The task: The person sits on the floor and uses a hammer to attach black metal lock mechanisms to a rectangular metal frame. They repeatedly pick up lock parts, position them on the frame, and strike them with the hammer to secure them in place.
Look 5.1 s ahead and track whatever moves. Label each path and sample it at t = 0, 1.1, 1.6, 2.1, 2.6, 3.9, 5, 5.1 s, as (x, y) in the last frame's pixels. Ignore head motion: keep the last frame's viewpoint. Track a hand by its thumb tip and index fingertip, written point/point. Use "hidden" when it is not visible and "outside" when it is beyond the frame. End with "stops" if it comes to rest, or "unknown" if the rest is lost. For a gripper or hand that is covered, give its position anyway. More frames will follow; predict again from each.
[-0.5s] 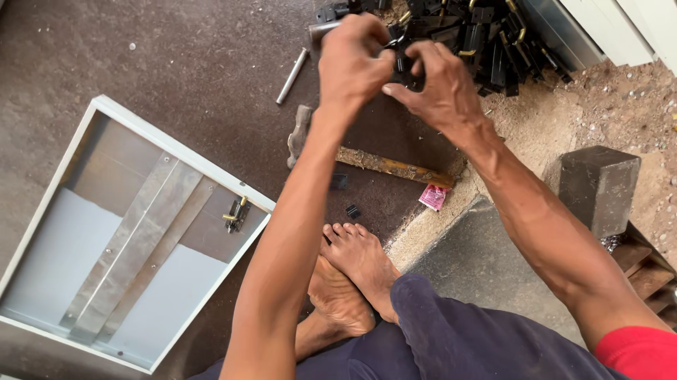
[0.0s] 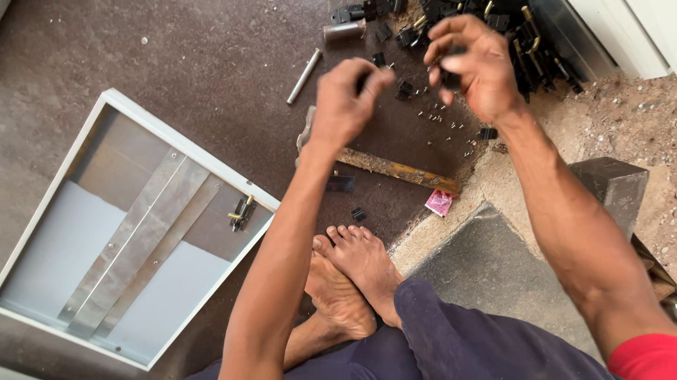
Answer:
handful of small black clips: (452, 72) hidden (565, 149) stops
left hand: (385, 76)/(375, 71) (415, 120)/(419, 99) (389, 96)/(406, 83) (415, 83)/(425, 71) (400, 82)/(426, 47) (365, 75)/(365, 47) (327, 137)/(327, 140) (319, 161)/(316, 156)
right hand: (441, 57)/(435, 40) (501, 148)/(502, 134) (491, 135)/(490, 129) (423, 160)/(444, 120) (409, 130)/(432, 83) (384, 119)/(401, 66) (416, 130)/(423, 100) (394, 143)/(399, 112)

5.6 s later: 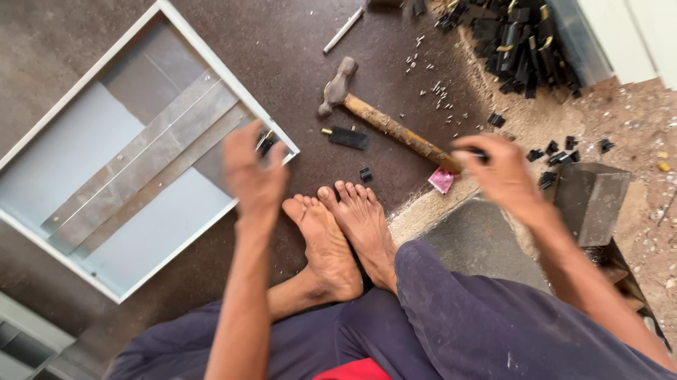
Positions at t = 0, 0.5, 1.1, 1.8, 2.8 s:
hammer with wooden handle: (382, 121) (382, 121) (382, 121) (382, 121) (373, 88)
black lock mechanism with brass pin: (266, 142) (244, 155) (230, 133) (221, 123) (230, 103)
left hand: (287, 142)/(272, 120) (252, 164)/(241, 157) (229, 141)/(225, 133) (226, 131)/(214, 124) (240, 109)/(224, 108)
right hand: (455, 159)/(454, 151) (400, 70)/(405, 60) (298, 102)/(291, 97) (240, 116)/(250, 108) (394, 134)/(409, 121)

